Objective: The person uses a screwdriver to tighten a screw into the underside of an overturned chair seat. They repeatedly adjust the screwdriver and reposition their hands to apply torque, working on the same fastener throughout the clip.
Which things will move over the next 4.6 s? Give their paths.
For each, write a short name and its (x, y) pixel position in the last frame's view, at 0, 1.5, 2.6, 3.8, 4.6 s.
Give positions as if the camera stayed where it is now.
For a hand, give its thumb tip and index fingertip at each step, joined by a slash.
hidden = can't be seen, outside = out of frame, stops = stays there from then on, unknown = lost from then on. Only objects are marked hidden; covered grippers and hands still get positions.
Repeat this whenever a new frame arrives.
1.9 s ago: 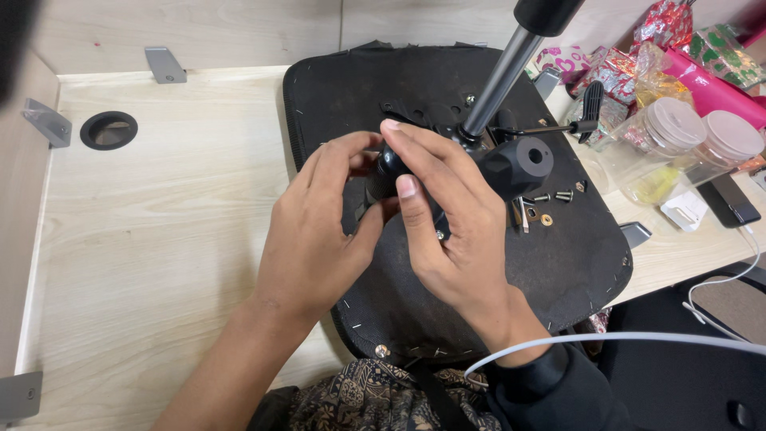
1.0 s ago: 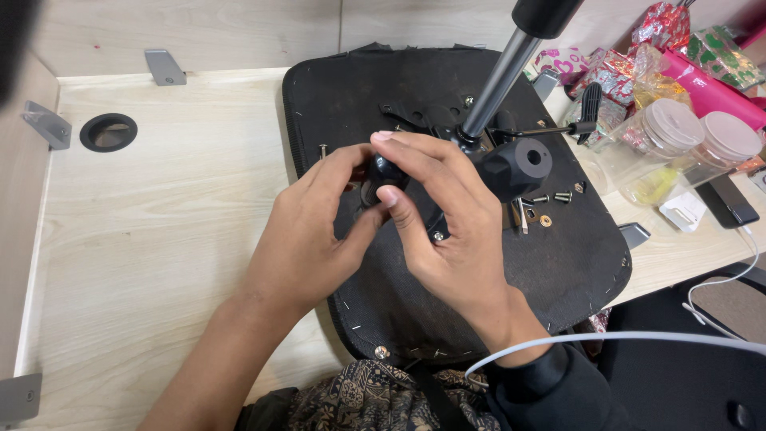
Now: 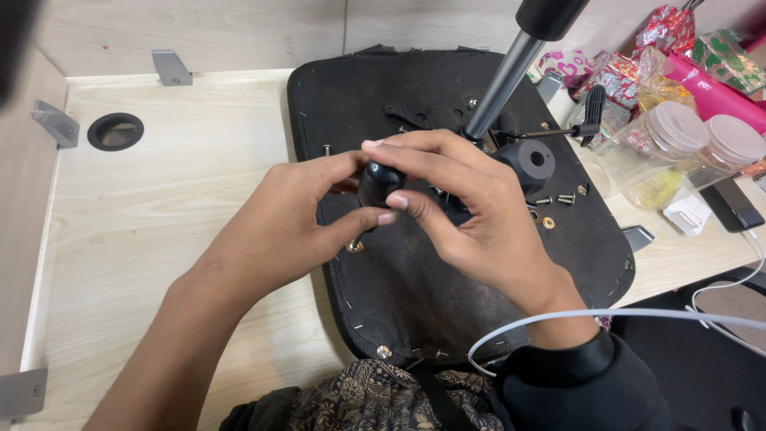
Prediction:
black-handled screwdriver: (377, 188) (391, 184) (385, 193) (407, 221) (396, 216)
left hand: (384, 223)/(379, 191) (386, 220)/(384, 156) (393, 220)/(374, 173) (335, 161)/(323, 139) (329, 157)/(331, 153)
right hand: (395, 199)/(371, 149) (375, 202)/(410, 154) (361, 204)/(403, 155) (381, 158)/(377, 182) (379, 156)/(378, 176)

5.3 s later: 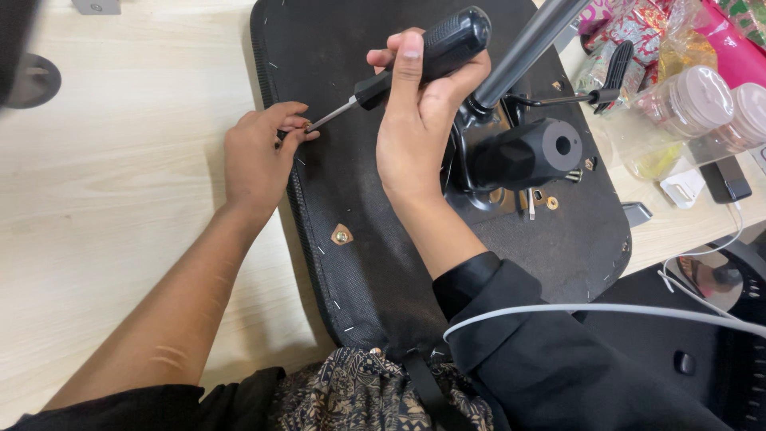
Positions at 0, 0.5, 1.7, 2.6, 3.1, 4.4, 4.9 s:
black-handled screwdriver: (385, 84) (372, 78) (346, 56) (330, 50) (329, 59) (316, 79) (313, 85)
silver screw: (305, 131) (306, 127) (307, 138) (313, 159) (314, 166) (313, 191) (315, 188)
left hand: (301, 129)/(302, 104) (302, 130)/(303, 109) (316, 104)/(313, 64) (331, 68)/(314, 39) (331, 85)/(321, 49) (332, 94)/(313, 29) (327, 82)/(302, 24)
right hand: (408, 44)/(438, 31) (391, 36)/(421, 26) (330, 60)/(359, 29) (327, 47)/outside (335, 24)/outside (315, 69)/(307, 22) (326, 70)/(289, 13)

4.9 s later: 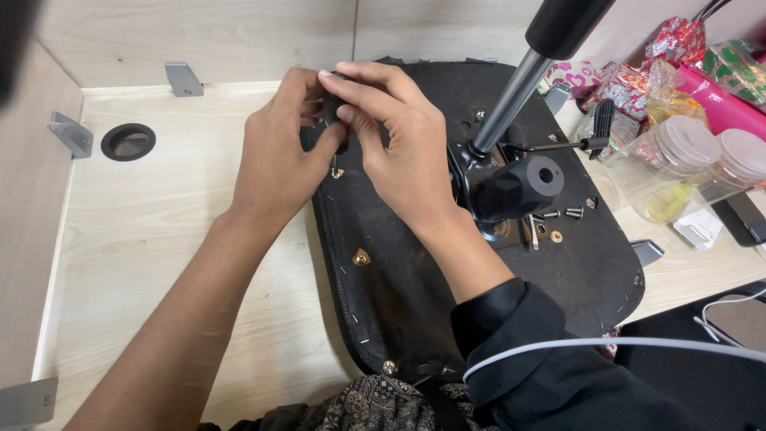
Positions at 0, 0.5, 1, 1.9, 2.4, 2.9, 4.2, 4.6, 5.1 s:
left hand: (347, 118)/(331, 81) (345, 123)/(325, 74) (346, 126)/(331, 82) (351, 129)/(333, 76) (346, 118)/(325, 73) (348, 127)/(349, 82) (357, 136)/(343, 90) (352, 130)/(346, 100) (352, 135)/(332, 93)
right hand: (345, 106)/(323, 71) (342, 113)/(325, 73) (342, 111)/(330, 80) (347, 109)/(342, 70) (345, 110)/(319, 65) (326, 123)/(347, 90) (340, 121)/(345, 71) (350, 118)/(340, 71) (346, 119)/(336, 83)

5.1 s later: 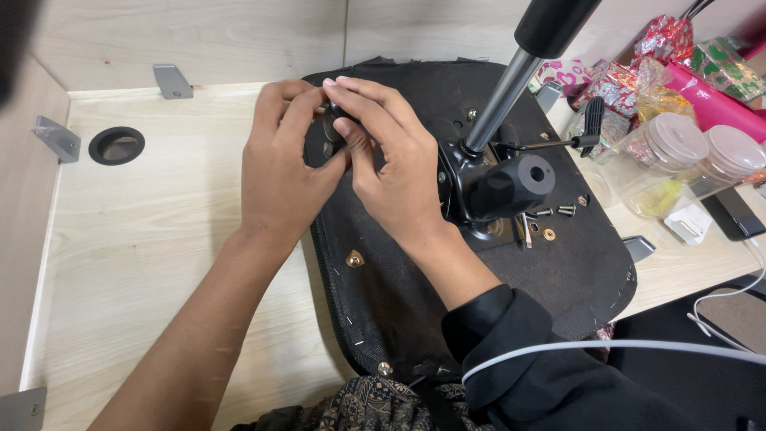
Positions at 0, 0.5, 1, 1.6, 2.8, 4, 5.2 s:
left hand: (346, 136)/(325, 95) (342, 132)/(318, 90) (340, 132)/(328, 87) (341, 145)/(326, 99) (346, 137)/(330, 95) (350, 142)/(332, 106) (358, 139)/(340, 107)
right hand: (339, 120)/(327, 85) (348, 119)/(320, 73) (339, 128)/(316, 89) (353, 139)/(321, 95) (336, 133)/(329, 85) (342, 132)/(331, 88) (340, 140)/(344, 87)

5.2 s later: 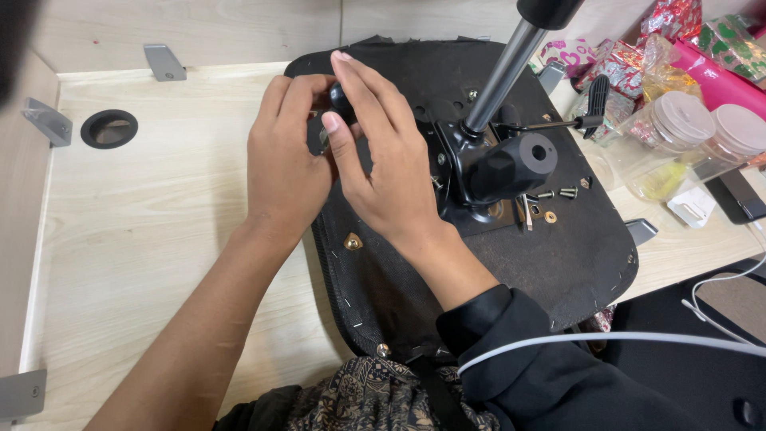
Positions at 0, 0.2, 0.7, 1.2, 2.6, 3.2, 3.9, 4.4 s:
left hand: (352, 120)/(333, 86) (345, 124)/(323, 76) (343, 123)/(328, 75) (342, 119)/(332, 68) (346, 122)/(337, 71) (349, 117)/(327, 66) (341, 116)/(325, 63) (345, 121)/(329, 77)
right hand: (332, 119)/(337, 63) (342, 119)/(325, 65) (311, 116)/(327, 65) (342, 104)/(335, 64) (352, 108)/(338, 74) (338, 108)/(337, 61) (343, 100)/(325, 67) (335, 115)/(336, 65)

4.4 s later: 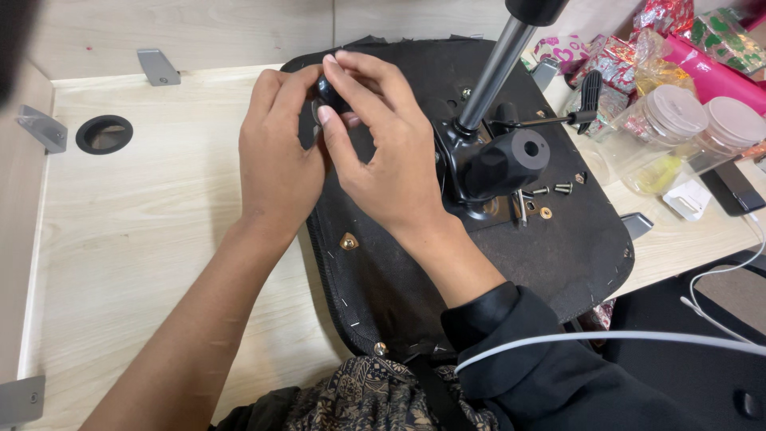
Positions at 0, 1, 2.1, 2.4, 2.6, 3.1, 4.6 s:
black-handled screwdriver: (326, 101) (320, 99) (326, 108) (307, 101) (312, 100) (317, 102) (317, 108)
left hand: (337, 120)/(320, 76) (326, 109)/(313, 56) (330, 120)/(320, 81) (316, 106)/(292, 60) (324, 119)/(303, 78) (322, 114)/(299, 68) (319, 126)/(309, 80)
right hand: (325, 114)/(325, 63) (326, 100)/(311, 60) (308, 116)/(333, 85) (316, 114)/(306, 69) (325, 106)/(310, 70) (318, 115)/(303, 64) (320, 112)/(310, 73)

